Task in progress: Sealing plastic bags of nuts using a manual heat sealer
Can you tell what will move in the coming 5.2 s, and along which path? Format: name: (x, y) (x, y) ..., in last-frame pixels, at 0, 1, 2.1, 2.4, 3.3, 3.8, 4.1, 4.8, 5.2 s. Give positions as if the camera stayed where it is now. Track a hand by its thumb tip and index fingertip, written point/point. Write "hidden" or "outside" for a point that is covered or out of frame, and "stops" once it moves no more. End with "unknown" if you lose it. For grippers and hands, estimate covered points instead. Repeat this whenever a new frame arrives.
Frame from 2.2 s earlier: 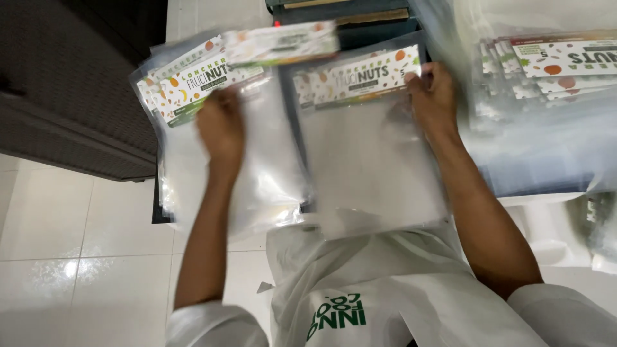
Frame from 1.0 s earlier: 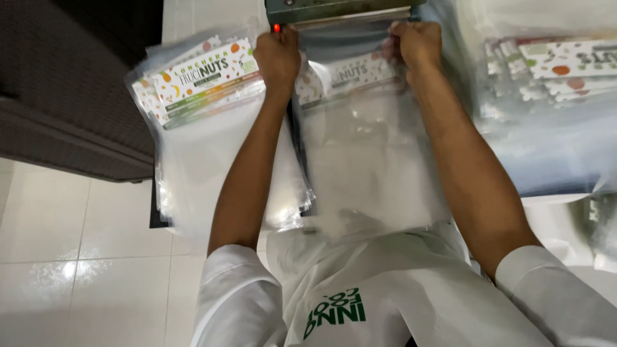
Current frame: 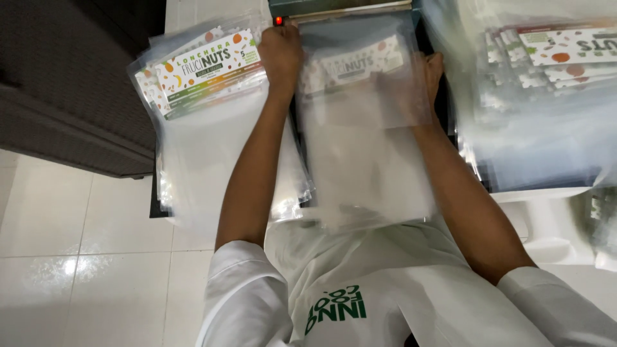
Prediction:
clear FruciNuts plastic bag: (361, 56) (236, 131) (236, 131) (236, 131) (236, 131) (236, 131) hidden hidden hidden
clear FruciNuts plastic bag: (364, 137) (365, 114) (359, 86) (356, 75) (357, 52) (334, 85) (238, 126) (232, 135) (232, 135)
clear FruciNuts plastic bag: hidden (368, 144) (368, 144) (368, 144) (368, 144) (369, 134) (373, 129) (364, 110) (358, 77)
left hand: (291, 24)/(293, 49) (216, 85)/(221, 91) (295, 39)/(298, 67) (290, 29)/(292, 60) (289, 24)/(291, 51) (268, 62)/(267, 85) (199, 112)/(181, 121) (298, 66)/(303, 83) (296, 28)/(295, 57)
right hand: (371, 78)/(405, 66) (399, 42)/(400, 43) (402, 35)/(400, 40) (400, 27)/(394, 40) (377, 78)/(408, 63) (388, 85)/(415, 63) (394, 73)/(414, 60) (400, 35)/(399, 46) (400, 30)/(396, 39)

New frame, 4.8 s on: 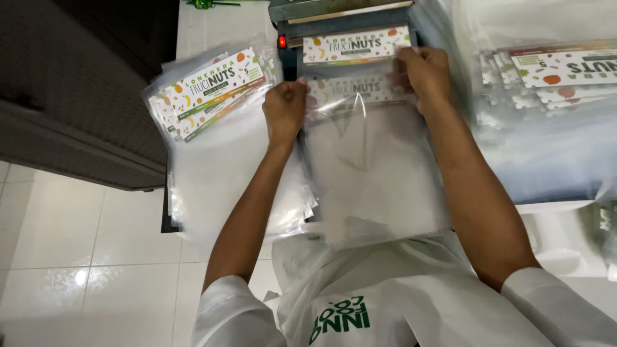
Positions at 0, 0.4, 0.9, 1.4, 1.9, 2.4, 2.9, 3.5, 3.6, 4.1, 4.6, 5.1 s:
clear FruciNuts plastic bag: (364, 123) (358, 91) (358, 75) (356, 75) (358, 70) (261, 144) (240, 147) stops
clear FruciNuts plastic bag: (372, 162) (372, 162) (372, 162) (372, 162) (372, 162) (383, 131) (369, 118) (358, 86) (357, 84) (357, 72) (360, 67) (339, 110)
left hand: (302, 81)/(306, 97) (299, 45)/(298, 72) (296, 40)/(292, 62) (295, 40)/(294, 63) (296, 45)/(293, 70) (202, 119)/(203, 125) (302, 71)/(305, 94) (301, 46)/(302, 71) (300, 44)/(303, 69) (298, 44)/(292, 64) (297, 42)/(291, 68) (283, 78)/(288, 90)
right hand: (399, 50)/(398, 60) (400, 45)/(396, 54) (414, 52)/(401, 39) (396, 103)/(411, 89) (409, 97)/(411, 84) (423, 72)/(424, 63) (403, 45)/(402, 47) (393, 36)/(392, 47) (392, 36)/(391, 45) (394, 78)/(402, 59) (399, 89)/(409, 90) (407, 83)/(410, 85)

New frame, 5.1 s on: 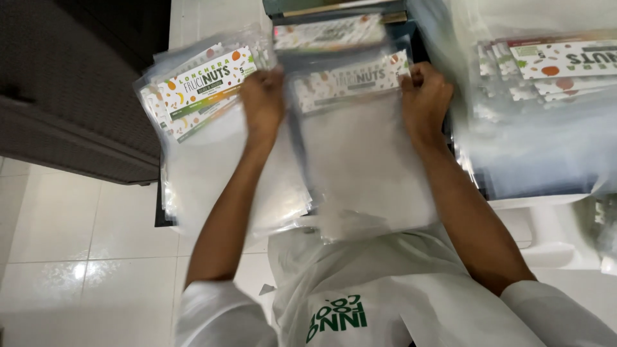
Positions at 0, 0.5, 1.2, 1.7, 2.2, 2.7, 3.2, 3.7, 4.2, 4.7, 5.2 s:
clear FruciNuts plastic bag: (335, 104) (236, 137) (236, 137) (236, 137) (236, 137) (236, 137) (236, 137) hidden hidden hidden hidden
clear FruciNuts plastic bag: (368, 143) (367, 119) (355, 77) (352, 68) (360, 64) (363, 61) (334, 113) (240, 144) stops
clear FruciNuts plastic bag: hidden (367, 151) (367, 151) (367, 151) (367, 151) (367, 151) (369, 147) (372, 132) (354, 90) (352, 69) (354, 68)
left hand: (277, 71)/(283, 84) (220, 101)/(199, 102) (297, 34)/(293, 64) (295, 33)/(297, 58) (296, 33)/(295, 59) (295, 34)/(295, 61) (282, 79)/(276, 84) (209, 117)/(181, 116) (290, 56)/(295, 76) (289, 35)/(289, 64) (289, 34)/(291, 60)
right hand: (405, 77)/(408, 79) (407, 49)/(410, 54) (396, 24)/(394, 35) (416, 39)/(401, 31) (376, 95)/(404, 81) (402, 96)/(416, 79) (409, 93)/(409, 86) (420, 66)/(425, 57) (396, 45)/(391, 51) (400, 30)/(392, 35) (411, 84)/(407, 73)

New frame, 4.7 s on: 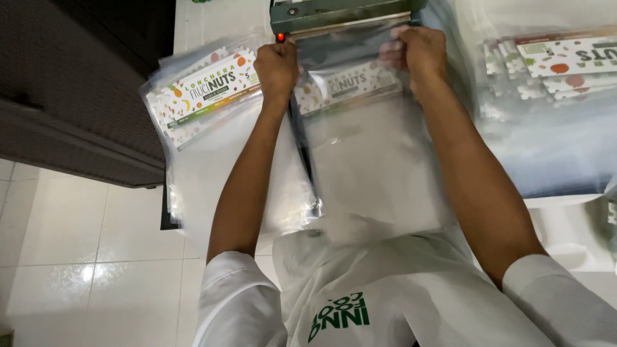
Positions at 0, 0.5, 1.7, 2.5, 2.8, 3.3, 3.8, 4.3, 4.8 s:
clear FruciNuts plastic bag: (353, 73) (354, 71) (240, 154) (240, 154) (240, 154) (240, 154) (240, 154) hidden hidden
clear FruciNuts plastic bag: (370, 152) (370, 152) (369, 123) (356, 78) (358, 66) (360, 65) (361, 84) (237, 143) (234, 143)
clear FruciNuts plastic bag: hidden hidden (372, 153) (372, 153) (372, 153) (372, 153) (372, 153) (381, 134) (360, 107)
left hand: (290, 39)/(290, 68) (289, 38)/(292, 64) (222, 116)/(206, 115) (294, 45)/(287, 69) (292, 38)/(291, 64) (293, 40)/(291, 64) (298, 56)/(287, 80) (181, 128)/(170, 135) (298, 68)/(301, 97)
right hand: (401, 32)/(394, 37) (414, 86)/(409, 75) (407, 60)/(403, 67) (392, 30)/(390, 40) (411, 44)/(397, 36) (384, 113)/(416, 84) (418, 105)/(417, 97) (415, 82)/(413, 80) (396, 49)/(389, 58)

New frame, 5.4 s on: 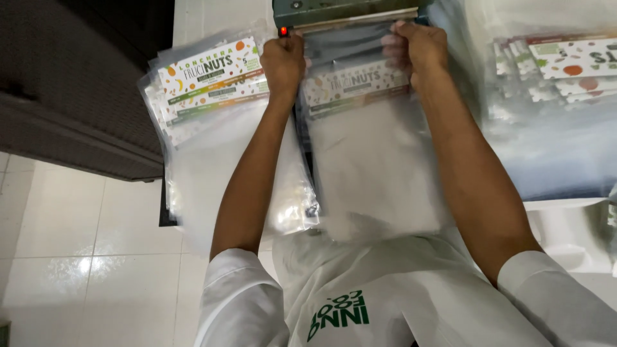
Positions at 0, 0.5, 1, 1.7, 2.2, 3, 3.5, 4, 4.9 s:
clear FruciNuts plastic bag: (357, 73) (358, 69) (360, 71) (240, 141) (239, 141) (239, 141) (239, 141) (239, 141) hidden
clear FruciNuts plastic bag: (372, 150) (372, 150) (372, 150) (389, 133) (371, 110) (363, 70) (369, 71) (373, 74) (236, 150)
clear FruciNuts plastic bag: hidden hidden hidden (379, 156) (379, 156) (379, 156) (379, 156) (379, 156) (383, 136)
left hand: (295, 33)/(293, 62) (296, 32)/(304, 56) (296, 33)/(294, 63) (186, 126)/(180, 135) (300, 64)/(307, 86) (290, 32)/(299, 57) (294, 31)/(298, 55) (296, 33)/(304, 61) (205, 123)/(183, 119)
right hand: (396, 25)/(395, 32) (386, 102)/(421, 75) (398, 99)/(426, 74) (421, 69)/(422, 66) (405, 37)/(401, 48) (408, 31)/(403, 32) (395, 98)/(420, 80) (426, 90)/(423, 77) (416, 71)/(418, 75)

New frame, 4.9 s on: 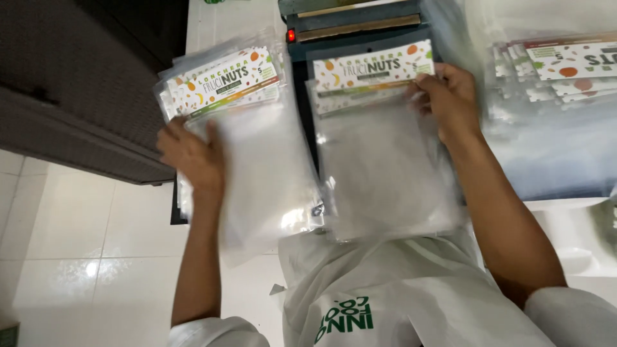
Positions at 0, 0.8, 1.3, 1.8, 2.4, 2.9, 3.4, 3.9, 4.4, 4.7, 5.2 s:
clear FruciNuts plastic bag: (386, 137) (365, 83) (363, 67) (362, 64) (299, 126) (246, 148) stops
clear FruciNuts plastic bag: (380, 158) (380, 158) (380, 158) (380, 158) (382, 140) (370, 123) (365, 91) (361, 76) (363, 78) (361, 76) (368, 66)
left hand: (215, 124)/(194, 120) (307, 41)/(304, 66) (306, 38)/(304, 58) (304, 40)/(302, 60) (256, 85)/(257, 94) (275, 92)/(270, 102) (299, 55)/(304, 79) (300, 51)/(301, 76) (301, 49)/(303, 74) (301, 44)/(302, 67) (299, 40)/(302, 62)
right hand: (417, 74)/(420, 78) (405, 36)/(401, 42) (420, 55)/(411, 41) (394, 96)/(420, 79) (405, 84)/(416, 77) (402, 52)/(402, 54) (401, 31)/(397, 42) (399, 26)/(397, 36) (404, 29)/(400, 38) (404, 30)/(401, 35) (396, 94)/(418, 72)

